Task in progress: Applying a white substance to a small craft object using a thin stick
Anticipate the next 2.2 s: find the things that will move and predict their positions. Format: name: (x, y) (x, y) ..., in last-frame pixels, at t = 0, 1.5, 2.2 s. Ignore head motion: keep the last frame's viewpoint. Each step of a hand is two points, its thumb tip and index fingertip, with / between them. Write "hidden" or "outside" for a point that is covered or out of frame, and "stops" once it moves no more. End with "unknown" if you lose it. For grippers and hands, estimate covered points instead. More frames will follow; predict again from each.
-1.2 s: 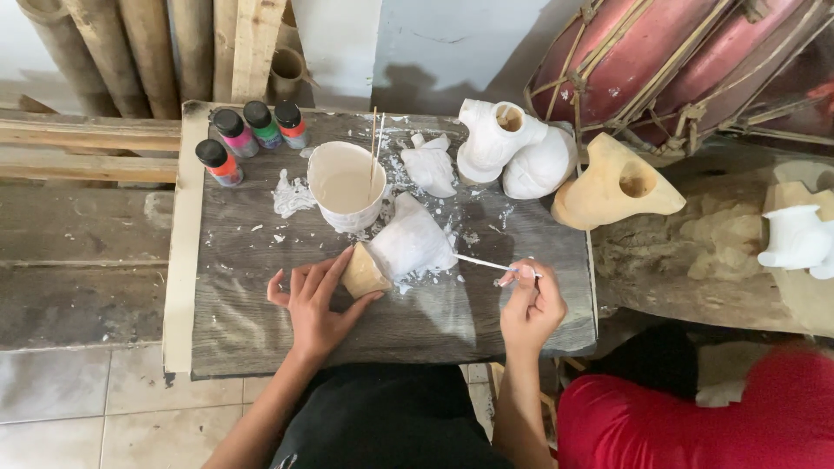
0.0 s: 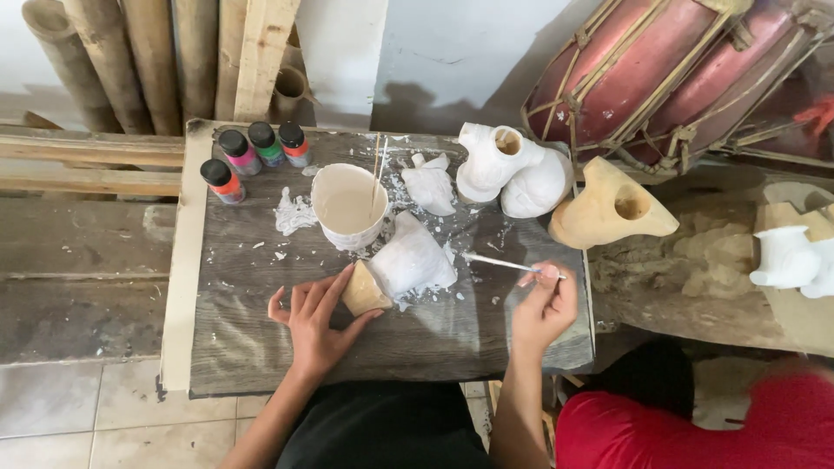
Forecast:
thin white stick: (509, 264) (495, 258) (492, 253)
right hand: (555, 268)/(535, 272) (538, 259)/(515, 264) (538, 249)/(516, 258)

